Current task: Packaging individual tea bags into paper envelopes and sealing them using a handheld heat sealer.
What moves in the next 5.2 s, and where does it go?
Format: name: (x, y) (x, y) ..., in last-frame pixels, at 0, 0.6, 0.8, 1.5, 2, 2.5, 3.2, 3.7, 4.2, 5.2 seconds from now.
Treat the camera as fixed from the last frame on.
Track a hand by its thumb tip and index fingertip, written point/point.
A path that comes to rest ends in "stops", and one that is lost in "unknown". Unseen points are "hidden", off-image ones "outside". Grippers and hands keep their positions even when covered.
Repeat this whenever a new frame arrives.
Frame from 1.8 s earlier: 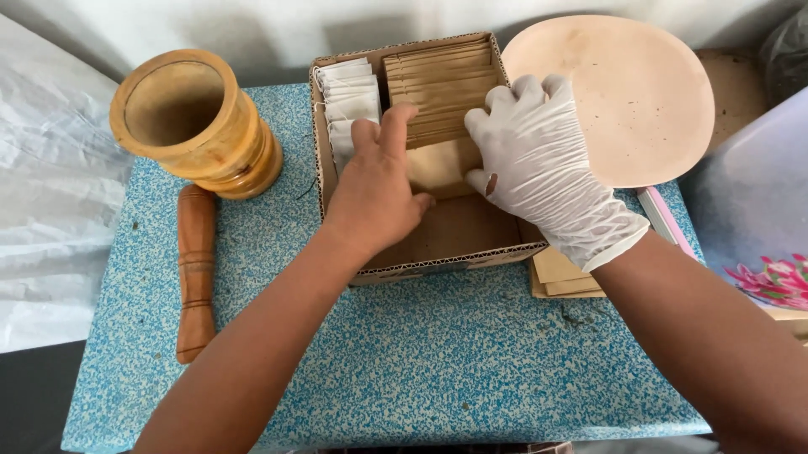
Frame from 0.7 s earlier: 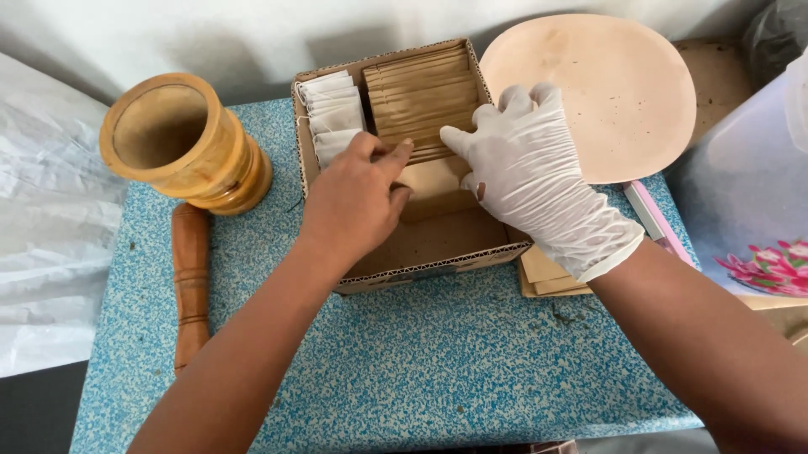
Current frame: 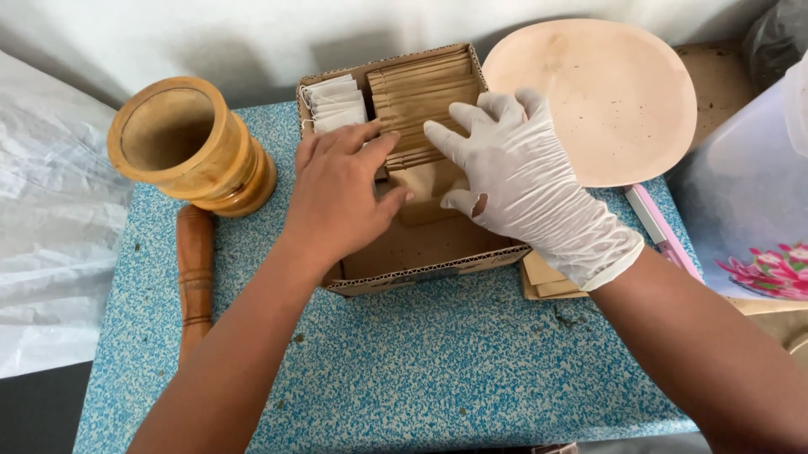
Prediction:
brown paper envelope: (429, 192) (463, 201) stops
white tea bag: hidden hidden hidden hidden hidden (360, 171) (355, 158) (340, 131) (431, 195) (441, 205)
left hand: (408, 193)/(395, 136) (377, 182)/(352, 114) (373, 190)/(353, 123) (380, 177)/(369, 123) (369, 172)/(358, 122) (340, 151)/(341, 125) (320, 133)/(323, 140) (312, 132)/(311, 88) (408, 192)/(413, 158) (423, 196)/(424, 161)
right hand: (447, 206)/(433, 124) (406, 201)/(403, 137) (401, 216)/(396, 145) (432, 196)/(421, 128) (428, 183)/(419, 118) (371, 157)/(366, 133) (360, 148)/(330, 98) (354, 119)/(329, 66) (449, 183)/(417, 135) (465, 190)/(454, 164)

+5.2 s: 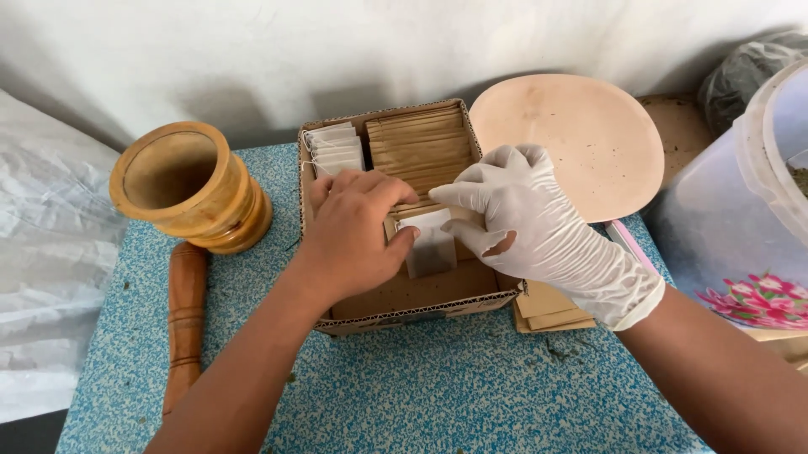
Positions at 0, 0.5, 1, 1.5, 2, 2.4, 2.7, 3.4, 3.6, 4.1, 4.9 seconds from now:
white tea bag: (428, 243) (427, 244) (427, 244) (427, 244) (427, 244) (427, 244) (427, 244) (427, 244) (429, 262) (422, 239) (433, 231)
pink handheld heat sealer: hidden hidden (719, 298) (758, 308) (635, 213) (416, 211) (438, 207) (461, 202) stops
left hand: (411, 235)/(411, 203) (578, 259)/(592, 216) (631, 326)/(646, 283) (623, 326)/(662, 275) (489, 223)/(502, 189) (391, 241)/(379, 224) (401, 235)/(393, 216) (398, 241)/(392, 219) (399, 247)/(392, 231) (397, 225)/(392, 227) (386, 213)/(374, 200)
right hand: (451, 229)/(440, 205) (611, 241)/(614, 210) (638, 320)/(667, 282) (694, 328)/(722, 317) (557, 217)/(550, 181) (426, 224)/(425, 153) (449, 219)/(436, 153) (462, 215)/(445, 177) (454, 222)/(439, 189) (467, 208)/(447, 186) (484, 198)/(456, 181)

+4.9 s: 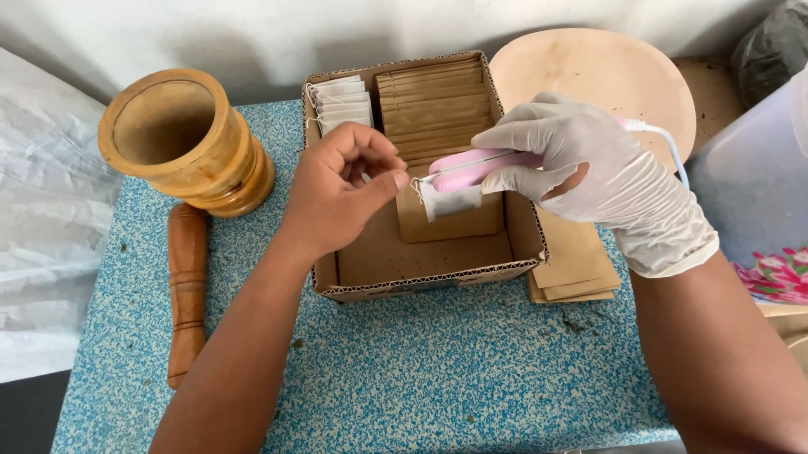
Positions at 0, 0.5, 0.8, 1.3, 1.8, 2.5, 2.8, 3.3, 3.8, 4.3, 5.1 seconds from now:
white tea bag: (451, 197) (450, 190) (451, 132) (431, 160) (437, 163) (434, 192) (434, 194) (433, 194) (432, 198) (428, 203) (428, 193)
pink handheld heat sealer: (492, 164) (490, 159) (508, 110) (487, 131) (484, 127) (466, 158) (466, 156) (464, 158) (461, 163) stops
left hand: (404, 175)/(391, 160) (389, 181)/(392, 169) (379, 176)/(385, 163) (402, 166)/(395, 172) (420, 190)/(401, 138) (419, 191)/(403, 190) (418, 192)/(397, 195) (418, 193)/(405, 193) (418, 192)/(422, 177) (414, 192)/(414, 192) (428, 197)/(413, 140)
right hand: (508, 162)/(479, 142) (496, 158)/(478, 141) (496, 130)/(507, 91) (479, 145)/(478, 105) (478, 143)/(477, 106) (467, 165)/(456, 131) (470, 164)/(458, 127) (468, 165)/(455, 129) (471, 162)/(452, 136) (455, 175)/(449, 140) (456, 167)/(447, 135)

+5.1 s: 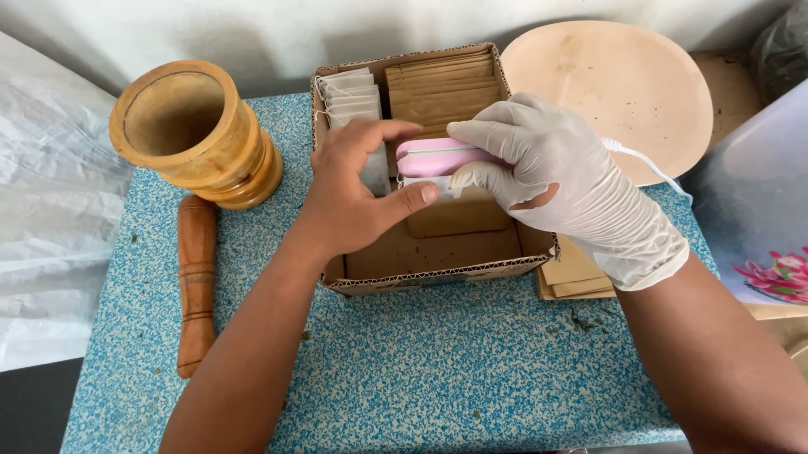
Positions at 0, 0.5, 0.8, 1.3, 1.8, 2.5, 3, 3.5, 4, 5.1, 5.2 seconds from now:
white tea bag: (436, 187) (404, 180) (398, 174) (403, 176) (395, 179) stops
pink handheld heat sealer: (465, 155) (442, 147) (443, 136) (449, 141) (438, 144) (436, 138) stops
left hand: (436, 191)/(421, 133) (396, 158)/(393, 132) (383, 150)/(379, 129) (397, 153)/(385, 130) (385, 151)/(382, 142) (375, 139)/(378, 135) (379, 141)/(382, 136) (380, 139)/(382, 134) stops
right hand: (464, 160)/(456, 128) (444, 166)/(442, 108) (437, 146)/(479, 119) (441, 151)/(483, 137) (414, 181)/(407, 93) (436, 153)/(458, 93) (436, 165)/(432, 140) (482, 151)/(432, 119) (476, 142)/(432, 121) (436, 173)/(436, 141) (442, 172)/(432, 136)

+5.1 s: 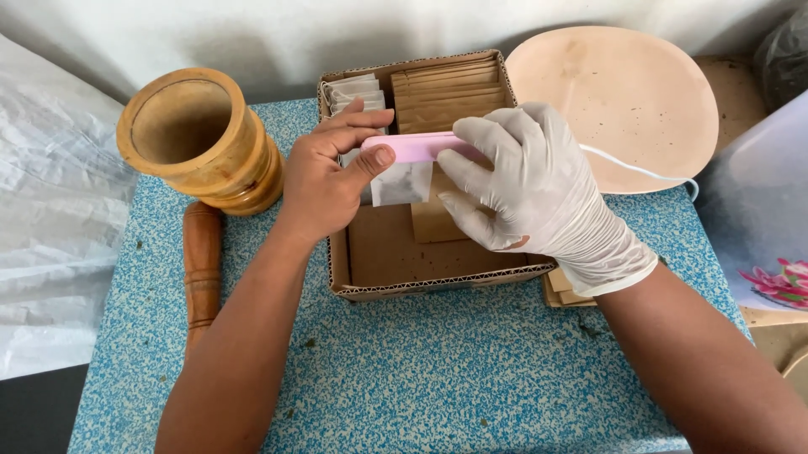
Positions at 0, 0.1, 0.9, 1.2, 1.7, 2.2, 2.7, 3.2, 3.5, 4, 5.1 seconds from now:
right hand: (448, 183)/(449, 151) (454, 182)/(445, 146) (451, 184)/(452, 152) (459, 178)/(450, 142) (464, 178)/(452, 134) (478, 179)/(450, 156) (480, 181)/(449, 145) (483, 183)/(447, 138) (475, 182)/(460, 151) (471, 183)/(458, 141) (476, 184)/(452, 151)

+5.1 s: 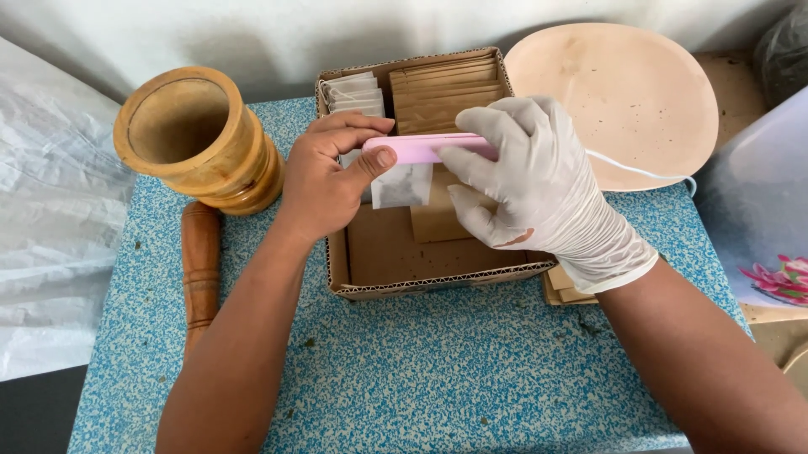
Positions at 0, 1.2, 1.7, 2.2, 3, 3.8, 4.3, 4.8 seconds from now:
white tea bag: (401, 184) (449, 193) (464, 227) stops
pink handheld heat sealer: (444, 148) (487, 154) (488, 156) (480, 139) (629, 150) (703, 260) (712, 258) (665, 229)
left hand: (396, 150)/(395, 144) (431, 170)/(428, 148) (432, 169)/(422, 133) (408, 144)/(408, 104) (553, 159)/(558, 87) (665, 271)/(683, 237) (643, 258)/(658, 222) (613, 202)/(614, 175)
right hand: (474, 181)/(449, 148) (512, 154)/(498, 137) (500, 175)/(497, 137) (489, 152)/(495, 116) (619, 175)/(664, 156) (673, 285)/(724, 280) (681, 278)/(723, 279) (634, 235)/(663, 205)

